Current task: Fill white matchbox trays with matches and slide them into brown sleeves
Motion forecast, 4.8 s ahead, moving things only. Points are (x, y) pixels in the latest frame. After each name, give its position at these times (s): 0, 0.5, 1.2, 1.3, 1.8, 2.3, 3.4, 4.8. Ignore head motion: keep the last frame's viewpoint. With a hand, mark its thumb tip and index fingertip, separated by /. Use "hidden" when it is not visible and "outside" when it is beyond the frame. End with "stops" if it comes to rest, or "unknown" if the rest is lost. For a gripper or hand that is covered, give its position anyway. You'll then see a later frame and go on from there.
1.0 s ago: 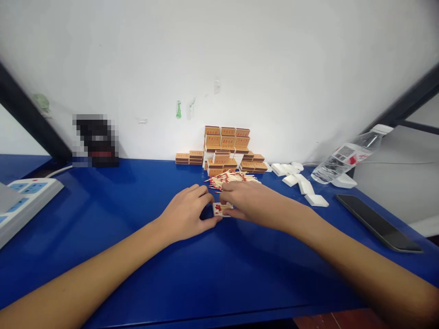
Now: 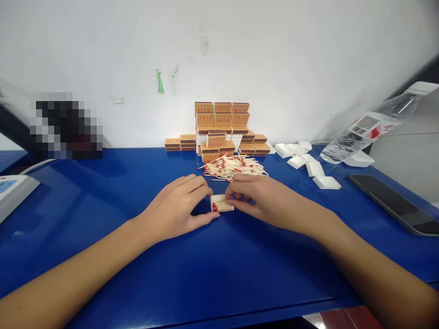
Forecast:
bunch of red-tipped matches: hidden hidden hidden (244, 179) (242, 179) (248, 177) (219, 200) (223, 200)
right hand: (230, 202)/(229, 205) (223, 208)/(229, 212) (249, 183)/(247, 173) (246, 184)/(247, 176) (246, 179)/(251, 183) (248, 177)/(255, 181) (225, 201)/(225, 199) (231, 199)/(236, 193)

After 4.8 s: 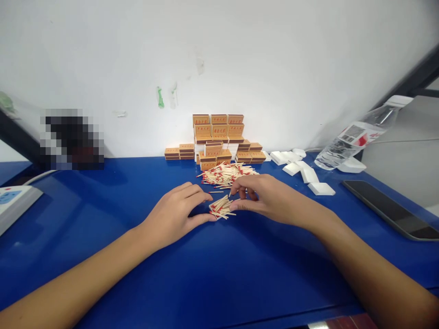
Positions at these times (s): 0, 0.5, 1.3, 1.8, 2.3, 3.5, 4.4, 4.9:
left hand: (217, 218)/(213, 202) (217, 217)/(215, 213) (209, 201)/(208, 201) (201, 198)/(197, 199) (216, 219)/(217, 206) (217, 216)/(214, 214) stops
right hand: (229, 207)/(234, 201) (230, 212)/(230, 216) (233, 200)/(235, 203) (228, 211)/(229, 204) (225, 206)/(221, 209) (222, 210)/(224, 212) (224, 201)/(227, 205) (224, 209)/(221, 211)

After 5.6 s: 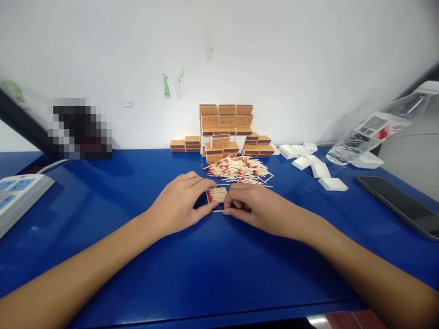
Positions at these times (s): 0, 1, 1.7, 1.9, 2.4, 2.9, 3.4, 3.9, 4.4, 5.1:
white matchbox tray: (217, 195) (222, 202) stops
left hand: (216, 202)/(217, 191) (201, 189)/(197, 191) (216, 187)/(214, 190) (224, 196)/(219, 198) (216, 199)/(211, 195) (220, 209)/(216, 197) (222, 209)/(216, 202) (221, 209)/(220, 203) (221, 209)/(221, 203) (220, 207)/(222, 197)
right hand: (227, 210)/(229, 214) (247, 191)/(250, 192) (234, 185)/(235, 189) (242, 177)/(243, 182) (235, 196)/(240, 201) (230, 199)/(237, 203) (231, 198)/(232, 201) (232, 197)/(230, 200) (232, 196)/(225, 200) (233, 193)/(231, 197)

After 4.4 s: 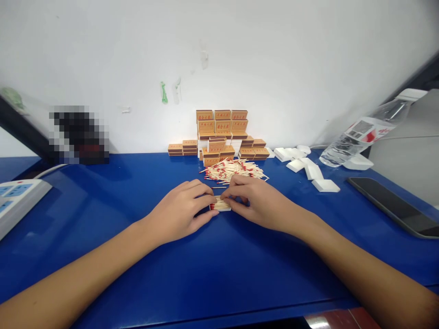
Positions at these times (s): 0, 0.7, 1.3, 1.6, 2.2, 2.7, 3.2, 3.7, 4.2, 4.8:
left hand: (218, 211)/(218, 206) (217, 209)/(219, 199) (217, 209)/(218, 201) (218, 209)/(216, 201) (218, 209)/(215, 198) (219, 213)/(212, 202) (219, 213)/(212, 201) (221, 221)/(226, 208) (221, 218)/(213, 197) (218, 214)/(215, 201)
right hand: (229, 199)/(222, 202) (230, 196)/(227, 199) (236, 190)/(230, 195) (244, 185)/(241, 188) (232, 189)/(232, 193) (226, 199)/(225, 203) (230, 187)/(230, 190) (229, 182)/(229, 187) (226, 183)/(228, 188) (229, 202)/(229, 207)

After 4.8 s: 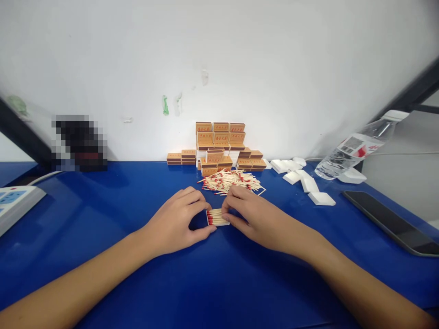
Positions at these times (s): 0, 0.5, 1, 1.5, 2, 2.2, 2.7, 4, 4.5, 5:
left hand: (214, 226)/(212, 212) (215, 227)/(221, 222) (216, 227)/(217, 206) (214, 225)/(213, 214) (213, 226)/(213, 213) (214, 226)/(217, 211) (215, 226)/(219, 220) (213, 222)/(216, 205) (214, 223)/(217, 200) (215, 222)/(217, 215)
right hand: (226, 214)/(226, 219) (242, 193)/(243, 197) (240, 196)/(244, 203) (225, 214)/(226, 219) (225, 214)/(226, 218) (235, 194)/(237, 199) (232, 198)/(229, 203) (216, 206)/(222, 208) (218, 205)/(223, 208) (234, 192)/(235, 197)

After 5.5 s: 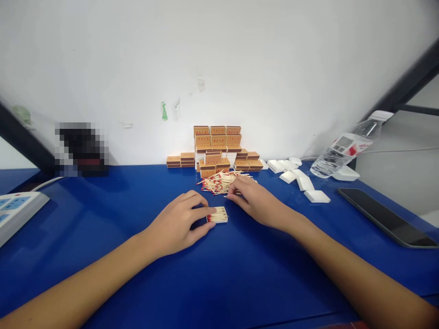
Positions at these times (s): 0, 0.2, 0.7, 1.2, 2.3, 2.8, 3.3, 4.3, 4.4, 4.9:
single red-tipped match: hidden hidden hidden hidden hidden (242, 203) (241, 202) (213, 209) (213, 209) (219, 200)
left hand: (213, 222)/(220, 213) (213, 223)/(219, 209) (213, 222)/(216, 201) (213, 221)/(216, 204) (213, 221)/(220, 212) (213, 219)/(216, 214) (213, 218)/(215, 215) (213, 221)/(213, 207) stops
right hand: (229, 194)/(232, 198) (231, 188)/(229, 191) (218, 198)/(221, 201) (220, 206)/(221, 209) (234, 194)/(236, 199) (237, 192)/(240, 198) (243, 201)/(246, 205) (221, 208)/(222, 212) (221, 208)/(222, 212) (227, 199)/(227, 203)

